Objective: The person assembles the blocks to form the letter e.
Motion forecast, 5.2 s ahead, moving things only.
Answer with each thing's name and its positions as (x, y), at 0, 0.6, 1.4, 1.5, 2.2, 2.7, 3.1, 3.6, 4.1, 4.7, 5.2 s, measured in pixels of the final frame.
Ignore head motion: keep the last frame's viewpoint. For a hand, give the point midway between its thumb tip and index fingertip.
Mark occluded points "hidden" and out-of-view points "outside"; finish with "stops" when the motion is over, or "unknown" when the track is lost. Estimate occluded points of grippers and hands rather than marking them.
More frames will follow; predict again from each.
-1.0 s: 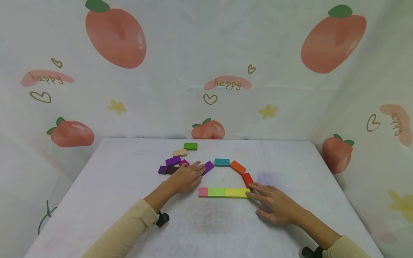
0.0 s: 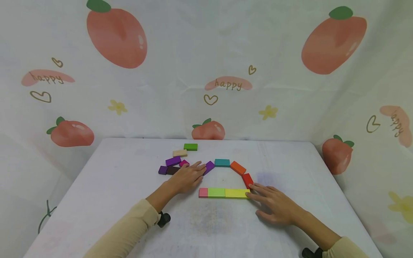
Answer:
dark brown rectangular block: (172, 171) (172, 171) (176, 171) (176, 171) (178, 173) (182, 178) (186, 180) (190, 181) (195, 182) stops
left hand: (203, 175) (200, 173) (170, 172) (169, 174) (170, 181) (175, 185) (180, 187) (184, 187) (190, 188) (192, 187) (193, 187)

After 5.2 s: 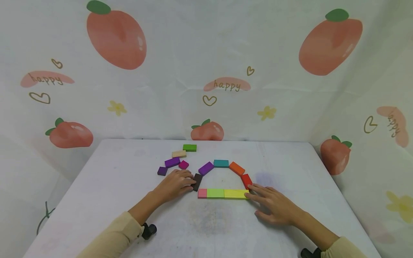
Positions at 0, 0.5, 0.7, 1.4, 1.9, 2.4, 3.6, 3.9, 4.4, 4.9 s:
purple rectangular block: (172, 163) (172, 163) (172, 163) (172, 163) (172, 163) (173, 162) (176, 169) (178, 173) (179, 181) (181, 187)

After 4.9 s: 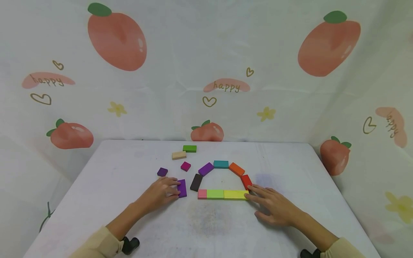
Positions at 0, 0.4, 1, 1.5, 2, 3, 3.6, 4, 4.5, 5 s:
purple rectangular block: (181, 188) (183, 192) (187, 197) (190, 201) (193, 202) stops
left hand: (176, 197) (177, 201) (181, 206) (184, 210) (188, 212) (188, 210) (188, 210) (188, 210) (188, 208) (178, 173)

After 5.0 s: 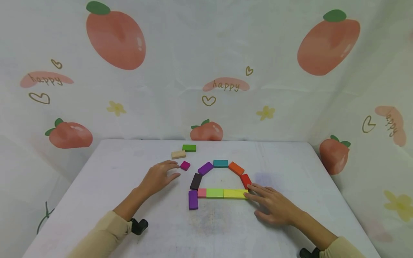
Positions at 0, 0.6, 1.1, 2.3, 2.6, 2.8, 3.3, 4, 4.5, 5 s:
natural wood rectangular block: (178, 154) (178, 154) (178, 155) (175, 157) (181, 163) (188, 172) (204, 202) (206, 217) stops
left hand: (177, 173) (171, 157) (171, 160) (167, 162) (173, 167) (180, 176) (196, 204) (199, 221) stops

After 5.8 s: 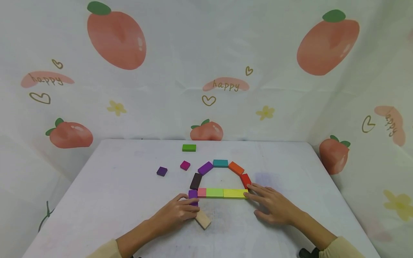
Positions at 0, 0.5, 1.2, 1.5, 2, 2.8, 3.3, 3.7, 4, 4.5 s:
green rectangular block: (189, 148) (189, 148) (189, 148) (189, 148) (189, 148) (189, 148) (189, 148) (189, 147) (188, 149) (183, 154)
left hand: (194, 218) (194, 218) (194, 218) (194, 220) (190, 190) (180, 152) (183, 151) (186, 152) (184, 153) (176, 159)

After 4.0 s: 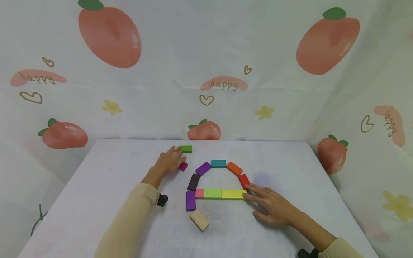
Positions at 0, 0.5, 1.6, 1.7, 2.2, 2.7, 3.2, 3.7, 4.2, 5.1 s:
green rectangular block: (185, 149) (180, 155) (177, 158) (178, 158) (185, 161) (211, 191) (221, 220) (221, 229) stops
left hand: (182, 154) (173, 160) (170, 162) (170, 162) (177, 166) (203, 196) (213, 225) (214, 234) (212, 236) (211, 236)

